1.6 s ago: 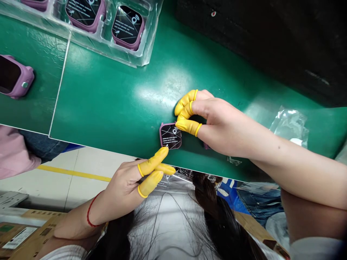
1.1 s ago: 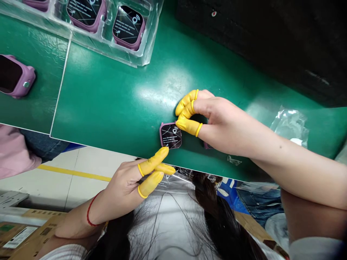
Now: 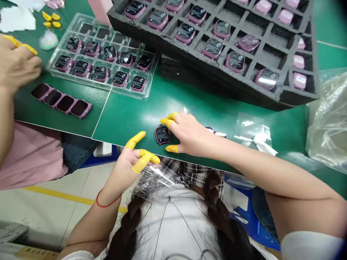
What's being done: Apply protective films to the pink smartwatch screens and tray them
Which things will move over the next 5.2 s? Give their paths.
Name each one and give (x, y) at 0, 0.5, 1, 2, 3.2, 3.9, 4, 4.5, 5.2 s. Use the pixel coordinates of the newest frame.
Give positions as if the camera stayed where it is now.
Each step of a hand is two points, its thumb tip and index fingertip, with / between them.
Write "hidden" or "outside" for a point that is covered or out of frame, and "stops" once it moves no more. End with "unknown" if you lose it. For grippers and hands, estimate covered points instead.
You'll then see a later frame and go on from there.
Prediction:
pink smartwatch with printed film: (163, 135) (174, 155) (215, 180) (237, 193) (218, 177) (218, 175) (219, 175) (213, 170) (213, 176)
clear sheet of protective films: (155, 182) (170, 192) (218, 203) (234, 219) (218, 212) (218, 211) (218, 209) (212, 203) (211, 208)
left hand: (153, 152)/(143, 133) (181, 169)/(174, 130) (210, 186)/(212, 153) (234, 204)/(240, 170) (225, 195)/(221, 159) (226, 193)/(220, 158) (223, 190)/(220, 157) (215, 188)/(214, 155) (216, 188)/(219, 161)
right hand: (168, 147)/(163, 126) (178, 170)/(172, 142) (217, 175)/(210, 166) (235, 195)/(228, 190) (227, 194)/(219, 184) (234, 202)/(215, 179) (232, 199)/(215, 178) (214, 195)/(206, 170) (214, 176)/(211, 175)

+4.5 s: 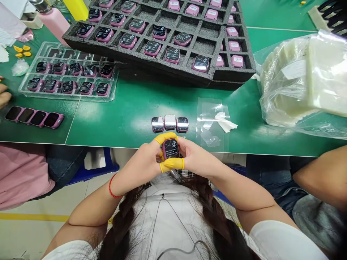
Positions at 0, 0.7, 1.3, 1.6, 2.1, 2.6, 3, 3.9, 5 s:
pink smartwatch with printed film: (171, 149) (171, 154) (167, 153) (169, 122) (201, 45) stops
pink smartwatch with printed film: (158, 123) (158, 123) (158, 123) (158, 123) (158, 123) (152, 122) (147, 133) (153, 139) (200, 27)
clear sheet of protective films: (172, 178) (171, 182) (167, 179) (154, 171) (145, 160) (148, 159) (153, 162) (155, 170) (159, 158)
left hand: (174, 164)/(173, 138) (174, 165)/(176, 141) (171, 161)/(173, 139) (159, 155)/(161, 129) (141, 139)/(141, 124) (149, 140)/(143, 121) (157, 143)/(153, 123) (163, 155)/(165, 130) (159, 140)/(155, 120)
right hand: (163, 167)/(162, 150) (161, 150)/(162, 152) (154, 145)/(157, 148) (164, 106)/(162, 108) (210, 38)/(215, 21) (154, 130)/(147, 110) (154, 142)/(152, 113) (143, 159)/(148, 139) (171, 130)/(165, 115)

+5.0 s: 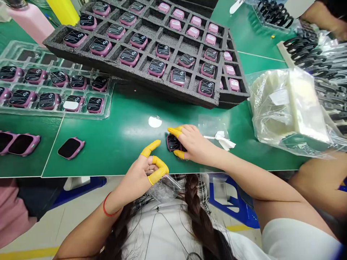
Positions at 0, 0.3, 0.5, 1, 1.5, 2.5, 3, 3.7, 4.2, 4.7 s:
pink smartwatch with printed film: (173, 142) (167, 161) (164, 167) (167, 174) (167, 176) (164, 170) (178, 134) (183, 47) stops
pink smartwatch with printed film: (185, 146) (185, 146) (185, 146) (185, 146) (185, 146) (185, 146) (185, 146) (185, 146) (172, 168) (170, 176)
clear sheet of protective films: (166, 189) (170, 192) (170, 193) (172, 199) (174, 199) (170, 198) (168, 189) (162, 187) (173, 192) (172, 193)
left hand: (166, 168)/(157, 141) (171, 174)/(160, 141) (172, 181)/(166, 150) (175, 187)/(169, 159) (175, 189)/(173, 161) (172, 183)/(164, 156) (170, 176)/(154, 141) (160, 169)/(158, 148) (177, 182)/(167, 146) (176, 186)/(169, 161)
right hand: (175, 151)/(168, 136) (170, 168)/(160, 143) (170, 183)/(163, 149) (161, 184)/(157, 171) (163, 178)/(163, 170) (167, 186)/(166, 176) (174, 122)/(173, 120) (189, 140)/(186, 129) (172, 185)/(167, 160) (172, 170)/(170, 169)

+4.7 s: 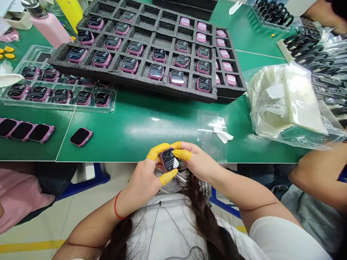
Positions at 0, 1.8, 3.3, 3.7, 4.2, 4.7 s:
pink smartwatch with printed film: (169, 160) hidden (162, 41) stops
clear sheet of protective films: (172, 184) (100, 194) (145, 137) stops
pink smartwatch with white label: (185, 22) (185, 22) (185, 22) (187, 14) (190, 2) (42, 37)
pair of pink smartwatches with white labels: (201, 32) (201, 32) (201, 32) (204, 24) (175, 11) outside
left hand: (175, 170)/(169, 147) (75, 170)/(86, 158) (134, 107)/(131, 101) (201, 6)/outside outside/(191, 6) outside/(41, 14)
right hand: (171, 153)/(169, 154) (148, 22)/(160, 32) (198, 119)/(196, 106) (196, 31)/(201, 30) unknown

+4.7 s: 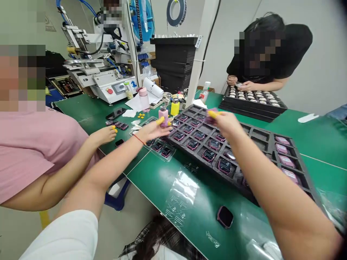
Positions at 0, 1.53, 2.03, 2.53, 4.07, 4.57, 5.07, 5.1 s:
pink smartwatch with blank screen: (225, 217) (225, 217) (225, 217) (225, 217) (225, 217) (238, 242) hidden hidden
pink smartwatch with blank screen: hidden hidden hidden hidden (134, 155) (136, 152) (138, 149) (143, 153)
pair of pink smartwatches with white labels: (210, 117) (128, 113) hidden hidden hidden hidden hidden hidden
left hand: (165, 116)/(169, 118) (136, 107)/(135, 109) unknown

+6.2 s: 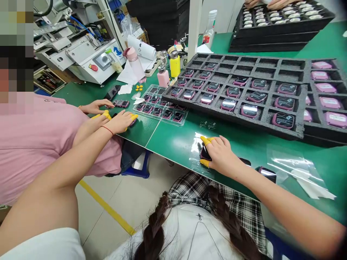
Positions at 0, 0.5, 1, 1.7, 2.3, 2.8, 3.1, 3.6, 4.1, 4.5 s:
clear sheet of protective films: (201, 148) (201, 148) (201, 148) (201, 148) (186, 151) (179, 157) (165, 182) (171, 167) (209, 200) (265, 211)
pink smartwatch with blank screen: (267, 175) (286, 183) (305, 192) (293, 189) stops
pink smartwatch with blank screen: (205, 152) (224, 158) (221, 157) stops
pink smartwatch with blank screen: (132, 121) (174, 136) (214, 152) (207, 149) (205, 153) (200, 155) stops
left hand: (127, 126)/(137, 120) (168, 138)/(169, 134) (205, 149)/(207, 149) (188, 142)/(191, 133) (172, 157)/(176, 151) (175, 168)/(169, 155) (162, 170)/(161, 161) (160, 164)/(157, 155) (189, 198)/(192, 189) (242, 204)/(252, 184)
right hand: (203, 157)/(202, 147) (220, 163)/(219, 147) (300, 194)/(301, 172) (203, 159)/(204, 147) (204, 158)/(202, 145) (187, 186)/(186, 165) (179, 203)/(170, 195) (177, 120)/(170, 116) (219, 215)/(220, 188) (281, 219)/(267, 198)

